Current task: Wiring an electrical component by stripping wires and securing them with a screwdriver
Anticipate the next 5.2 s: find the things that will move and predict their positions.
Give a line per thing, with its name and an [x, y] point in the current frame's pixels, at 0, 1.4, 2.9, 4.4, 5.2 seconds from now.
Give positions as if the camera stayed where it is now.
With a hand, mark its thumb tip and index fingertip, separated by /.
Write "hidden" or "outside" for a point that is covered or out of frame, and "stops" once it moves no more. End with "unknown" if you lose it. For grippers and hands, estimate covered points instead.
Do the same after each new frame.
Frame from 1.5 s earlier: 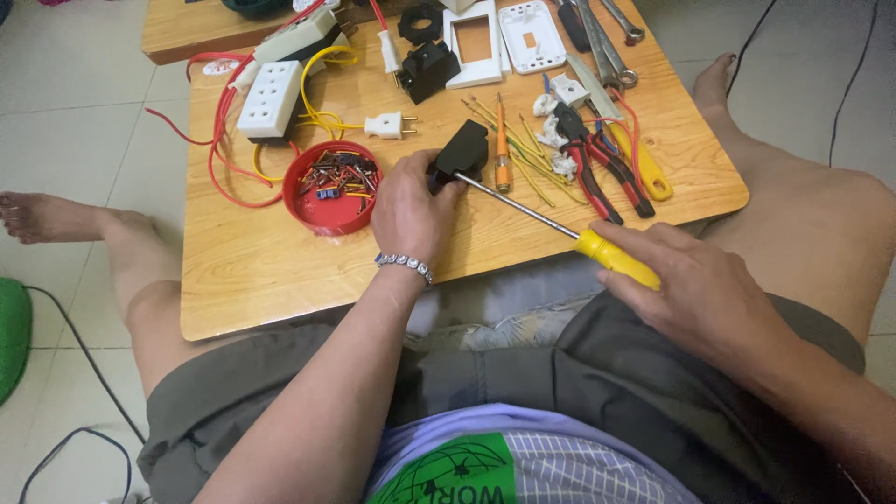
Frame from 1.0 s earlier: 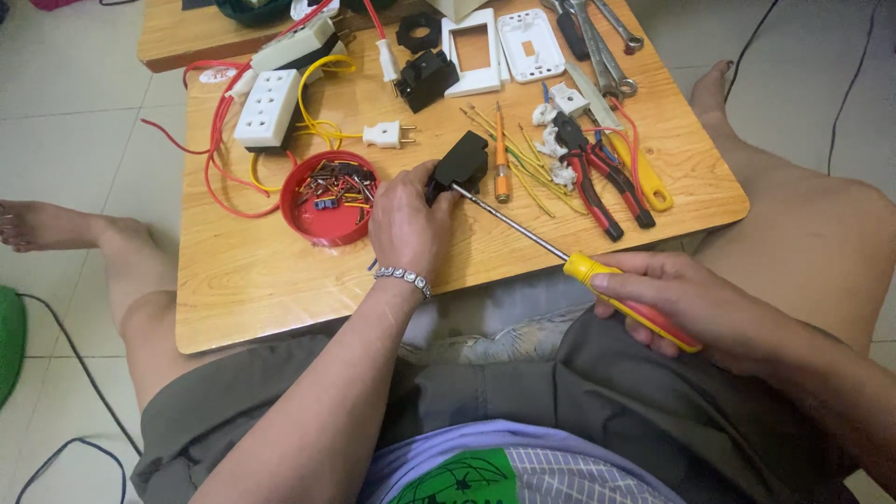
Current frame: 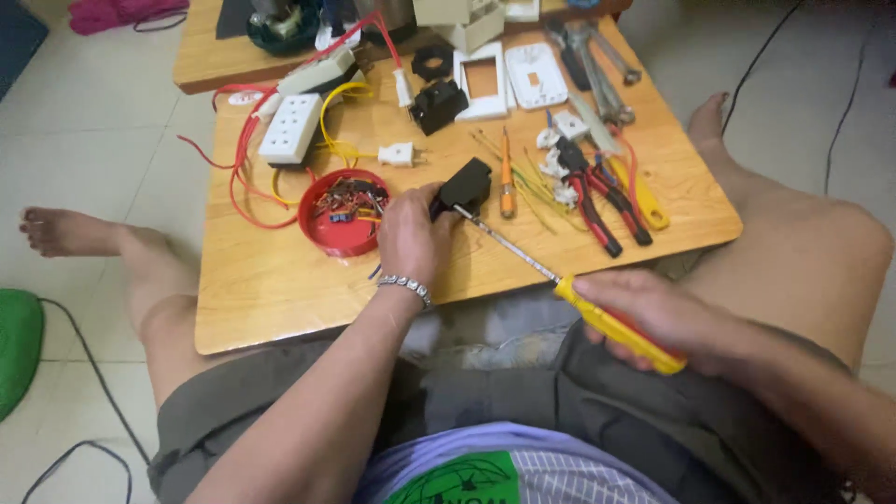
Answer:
black circuit breaker with blue wires: [463, 188] [462, 166] [448, 169] [461, 173] [497, 197]
large yellow and red screwdriver: [574, 291] [656, 146] stops
left hand: [458, 217]/[444, 189] [483, 189]/[475, 199] [464, 195]/[457, 200] [459, 199]/[454, 191] [396, 148]/[401, 129]
right hand: [577, 286]/[564, 305] [469, 239]/[474, 255] [456, 261]/[463, 259] [484, 206]/[475, 223] [517, 200]/[511, 182]

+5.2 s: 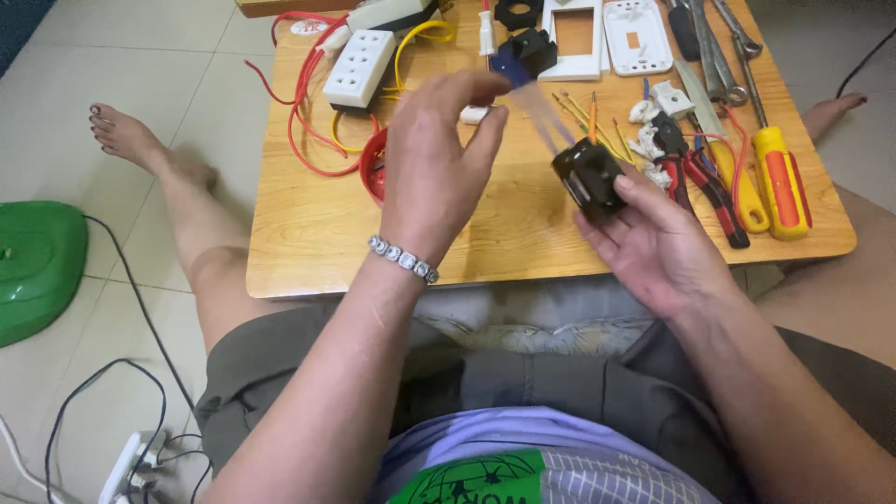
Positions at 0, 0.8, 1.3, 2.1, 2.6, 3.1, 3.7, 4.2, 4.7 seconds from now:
black circuit breaker with blue wires: [589, 179] [510, 165] [512, 164] [508, 154] [514, 158] [525, 161] stops
small orange tester screwdriver: [592, 123] [592, 123] [592, 123] [583, 175] [557, 244] [562, 241] [574, 251] [572, 251] [557, 238]
left hand: [499, 111]/[508, 88] [515, 156]/[515, 151] [521, 178]/[524, 154] [507, 169]/[493, 138] [511, 155]/[516, 154] [534, 169]/[523, 145] [538, 175]/[522, 140] stops
right hand: [616, 186]/[607, 164] [591, 195]/[600, 191] [601, 175]/[606, 175] [580, 195]/[572, 203] [570, 255]/[557, 258] [573, 253]/[560, 258] [575, 241]/[551, 252] [557, 232]/[542, 242] [564, 240]/[553, 238]

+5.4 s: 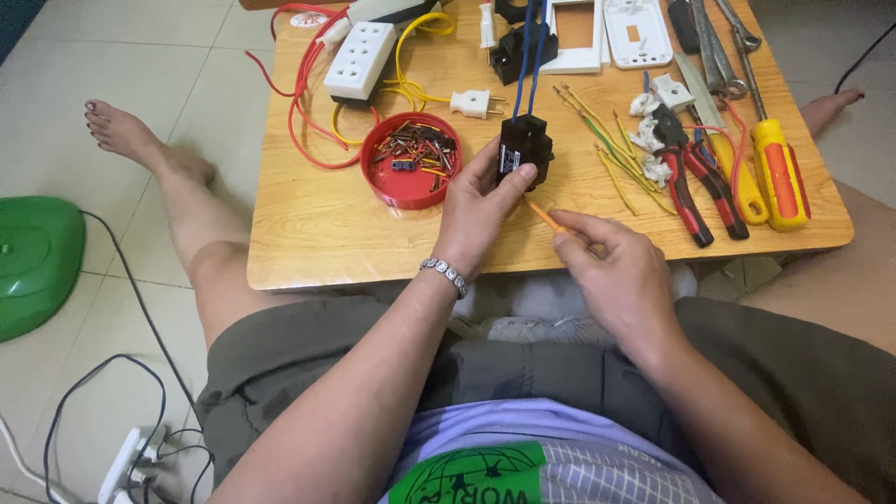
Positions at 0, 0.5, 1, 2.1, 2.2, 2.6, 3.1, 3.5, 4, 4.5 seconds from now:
black circuit breaker with blue wires: [525, 150] [525, 150] [525, 151] [510, 151] [506, 150] [508, 150] [526, 158] [521, 156] [541, 157] [538, 159]
small orange tester screwdriver: [563, 232] [563, 230] [563, 227] [567, 219] [573, 209] [567, 212] [577, 220] [578, 218] [589, 237] [583, 225]
left hand: [541, 166]/[516, 130] [542, 168]/[517, 131] [539, 168]/[514, 131] [507, 146]/[508, 142] [497, 141]/[510, 148] [501, 140]/[513, 146] [533, 159]/[517, 140] [526, 155]/[512, 139] [550, 175]/[525, 137] [548, 176]/[524, 138]
right hand: [560, 247]/[556, 220] [561, 241]/[556, 213] [554, 238]/[556, 212] [576, 228]/[568, 202] [585, 222]/[577, 198] [582, 228]/[572, 208] [590, 232]/[579, 217] [597, 230]/[584, 216] [589, 230]/[576, 234] [581, 234]/[576, 214]

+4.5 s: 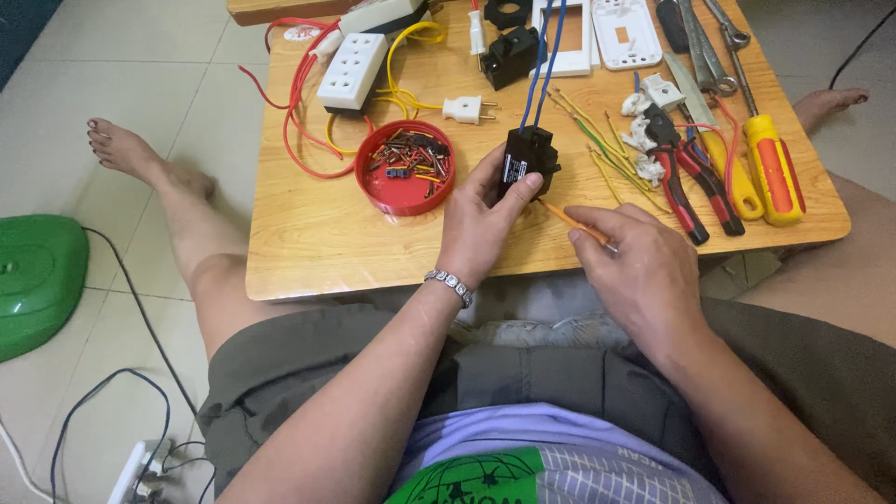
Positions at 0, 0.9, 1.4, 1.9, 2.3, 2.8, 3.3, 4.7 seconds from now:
black circuit breaker with blue wires: [529, 161] [527, 160] [524, 158] [525, 159] [507, 158] [506, 155] [514, 157] [501, 154]
small orange tester screwdriver: [577, 225] [580, 222] [572, 225] [578, 221] [584, 212] [566, 220] [561, 219] [577, 182]
left hand: [539, 178]/[516, 141] [537, 174]/[513, 140] [534, 175]/[510, 141] [536, 172]/[512, 138] [502, 149]/[500, 147] [499, 152]/[501, 147] [521, 160]/[504, 141] [489, 147]/[504, 148]
right hand: [576, 234]/[570, 214] [577, 233]/[577, 208] [585, 224]/[574, 244] [590, 226]/[583, 220] [584, 220]/[580, 197] [570, 223]/[563, 206] [568, 227]/[562, 215] [571, 192]/[581, 177]

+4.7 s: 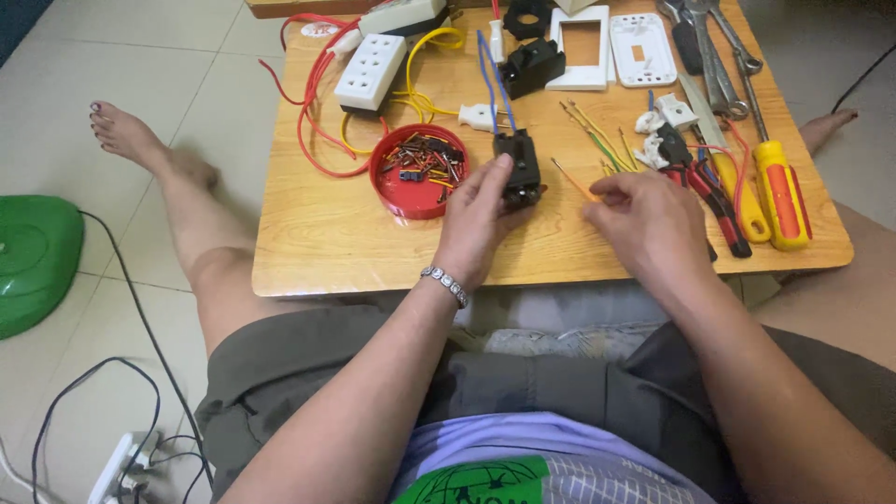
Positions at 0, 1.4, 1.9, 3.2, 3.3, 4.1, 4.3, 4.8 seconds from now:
small orange tester screwdriver: [589, 197] [558, 216] stops
green and yellow wire pair: [606, 148] [600, 174] [609, 188] [627, 169] [627, 170] [607, 162] [612, 157] [615, 154]
left hand: [506, 159]/[520, 160] [507, 164]/[505, 143] stops
right hand: [584, 207]/[593, 193] [630, 160]/[632, 166] [645, 212]/[641, 221] [659, 177]/[654, 168] [660, 179]/[654, 171] [633, 175]/[630, 173] [645, 167]/[643, 170] [642, 160]/[637, 166]

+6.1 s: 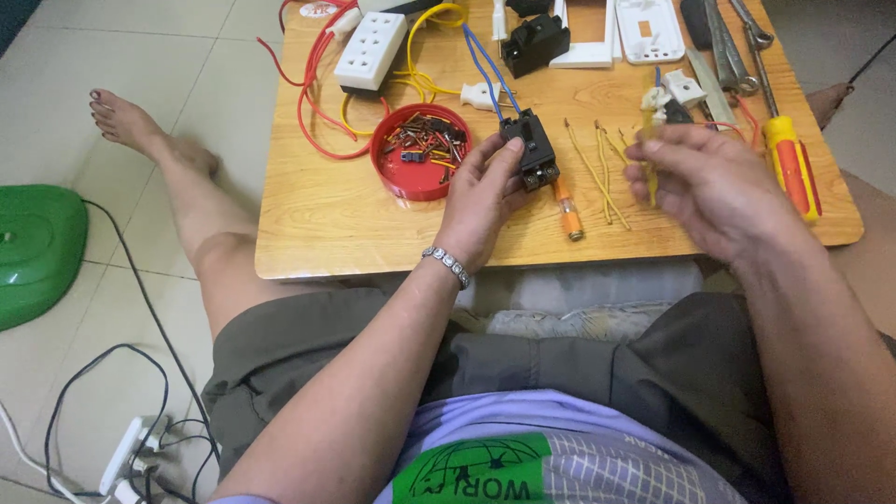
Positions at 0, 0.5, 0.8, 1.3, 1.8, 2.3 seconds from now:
green and yellow wire pair: [650, 162] [592, 238] [595, 238] [592, 238] stops
left hand: [516, 145]/[515, 134] [522, 141]/[507, 126] [534, 131]/[524, 133] stops
right hand: [645, 149]/[646, 141] [582, 242]/[595, 232] [580, 235]/[592, 226] [574, 238]/[591, 229] [576, 232]/[589, 224] [567, 228]/[586, 219]

